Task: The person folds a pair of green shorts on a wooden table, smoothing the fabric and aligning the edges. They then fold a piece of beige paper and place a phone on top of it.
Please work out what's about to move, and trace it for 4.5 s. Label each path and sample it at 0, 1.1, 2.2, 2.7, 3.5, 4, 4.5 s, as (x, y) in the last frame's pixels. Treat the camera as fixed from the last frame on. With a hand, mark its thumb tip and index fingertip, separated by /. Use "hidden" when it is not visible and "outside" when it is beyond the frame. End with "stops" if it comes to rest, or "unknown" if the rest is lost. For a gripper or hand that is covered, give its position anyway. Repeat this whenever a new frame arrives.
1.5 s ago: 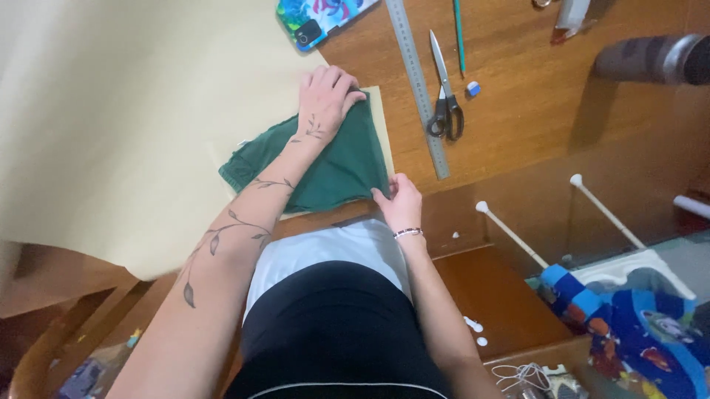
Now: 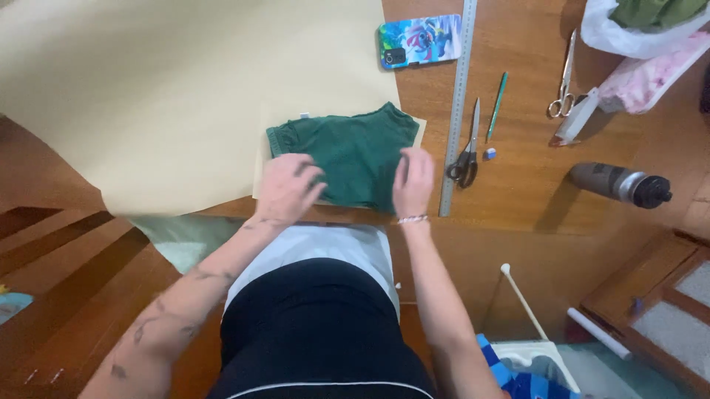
left hand: (323, 183)/(320, 174) (297, 198)/(277, 181) (281, 187)/(274, 183) (288, 190)/(278, 168) (279, 179)/(270, 168) (332, 162)/(335, 150) (351, 187)/(352, 147)
right hand: (404, 158)/(399, 151) (391, 211)/(399, 200) (370, 205)/(380, 196) (374, 198)/(381, 194) (374, 188)/(386, 163) (369, 149)/(382, 127) (356, 151)/(372, 122)

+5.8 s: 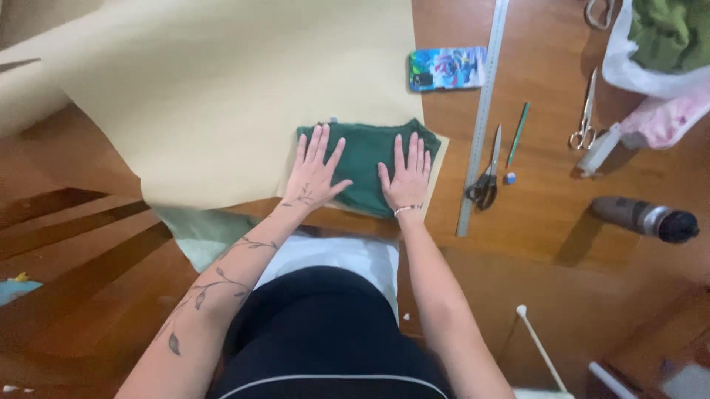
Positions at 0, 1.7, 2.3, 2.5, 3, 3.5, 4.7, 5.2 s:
left hand: (354, 182)/(344, 141) (217, 360)/(229, 349) (201, 349)/(214, 338) (190, 350)/(202, 339) (186, 353)/(195, 342) (189, 340)/(207, 330) (175, 358)/(192, 333) (203, 305)/(218, 325)
right hand: (380, 162)/(397, 137) outside (528, 204)/(529, 209) (502, 201)/(506, 202) (453, 155)/(453, 152) (424, 147)/(433, 143) (428, 138)/(437, 136) (428, 140)/(444, 132)

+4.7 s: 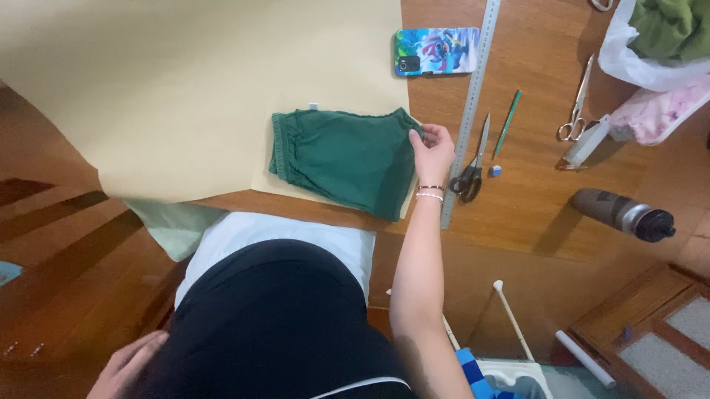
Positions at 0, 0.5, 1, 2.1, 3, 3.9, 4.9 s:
green shorts: (348, 158) (348, 160) (353, 155) (354, 113) (360, 117) (359, 228) (346, 147)
left hand: (147, 365)/(165, 337) (173, 314)/(191, 331) (291, 188)/(291, 179) (285, 53)/(277, 52) (302, 102)/(282, 76) (307, 185)/(306, 166) (303, 116)/(290, 100)
right hand: (412, 131)/(422, 128) (412, 134)/(430, 126) (366, 209)/(367, 204) (439, 57)/(455, 32) (420, 126)/(440, 115) (463, 195)/(476, 192) (411, 139)/(428, 149)

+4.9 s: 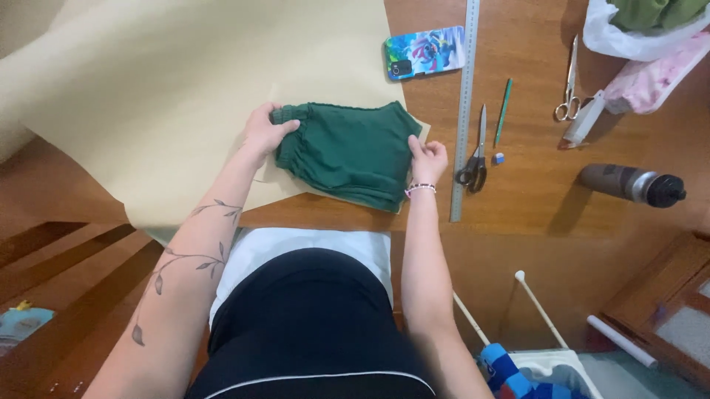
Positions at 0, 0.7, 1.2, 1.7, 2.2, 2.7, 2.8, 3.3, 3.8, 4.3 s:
left hand: (303, 127)/(290, 114) (390, 196)/(394, 182) (391, 209)/(388, 208) (340, 215)/(343, 207) (330, 188)/(328, 190) (293, 132)/(286, 118) (292, 126)/(270, 104) (300, 118)/(282, 116) (275, 131)/(283, 120) (307, 156)/(286, 129)
right hand: (410, 136)/(427, 143) (407, 131)/(423, 130) (406, 130)/(423, 129) (408, 128)/(425, 125) (379, 158)/(388, 133) (389, 160)/(401, 139) (399, 162)/(411, 144) (394, 174)/(415, 159) (352, 170)/(360, 149) (326, 152)/(327, 136)

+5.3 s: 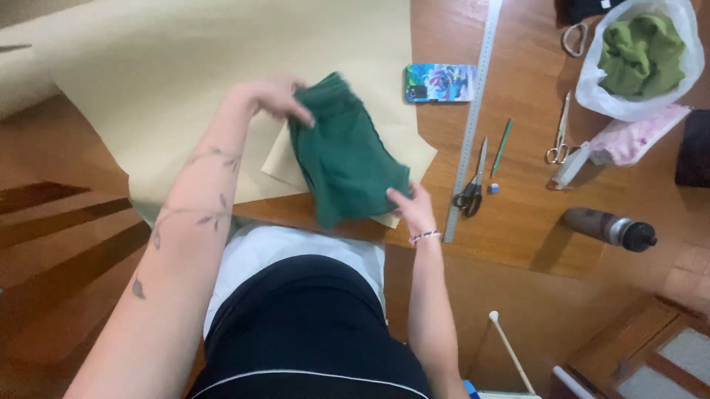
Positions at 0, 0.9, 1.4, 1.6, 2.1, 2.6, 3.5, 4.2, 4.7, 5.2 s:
green shorts: (347, 153) (332, 142) (332, 142) (332, 142) (334, 141) (373, 126) (387, 139) (465, 152) (331, 154) (343, 151)
left hand: (316, 124)/(310, 102) (350, 157)/(356, 122) (297, 186)/(292, 162) (289, 189)/(279, 178) (308, 188)/(298, 195) (438, 187)/(439, 183) (382, 101)/(376, 93) (444, 104)/(450, 89) (343, 105)/(337, 85) (362, 100)/(375, 77)
right hand: (382, 189)/(394, 180) (337, 197)/(352, 170) (398, 213)/(412, 197) (394, 202)/(400, 191) (354, 211)/(371, 193) (363, 186)/(377, 186) (398, 196)/(415, 205) (494, 231)/(499, 240) (381, 217)/(383, 225) (373, 203)/(382, 209)

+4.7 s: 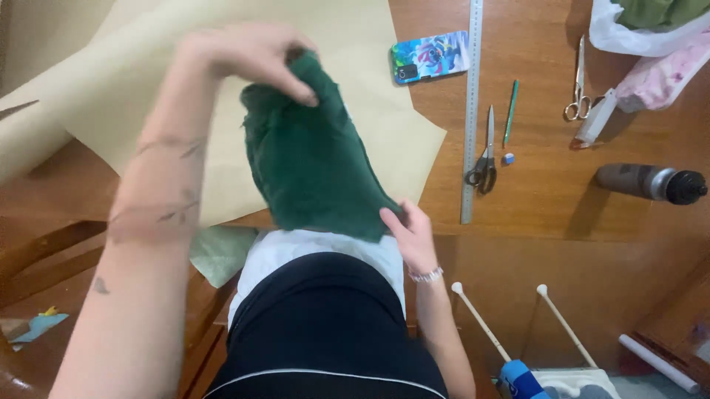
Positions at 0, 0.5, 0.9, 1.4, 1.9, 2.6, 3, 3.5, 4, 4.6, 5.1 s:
green shorts: (315, 155) (337, 148) (335, 146) (342, 148) (338, 149) (335, 148) (334, 148) (333, 149) (329, 149) (324, 150) (330, 151)
left hand: (315, 104)/(309, 85) (347, 93)/(357, 67) (378, 163)/(388, 151) (329, 137)/(320, 117) (321, 116)/(310, 105) (306, 113)/(299, 108) (310, 151)/(299, 153) (290, 150)/(291, 150) (287, 155)/(290, 157) (279, 163)/(284, 160) (290, 159)/(297, 155)
right hand: (382, 210)/(386, 217) (379, 195)/(389, 200) (385, 197)/(387, 190) (404, 188)/(404, 183) (289, 200)/(312, 197) (314, 190)/(325, 192) (378, 188)/(389, 193) (390, 180)/(393, 186) (373, 186)/(373, 177) (367, 163)/(357, 167) (380, 159)/(366, 166)

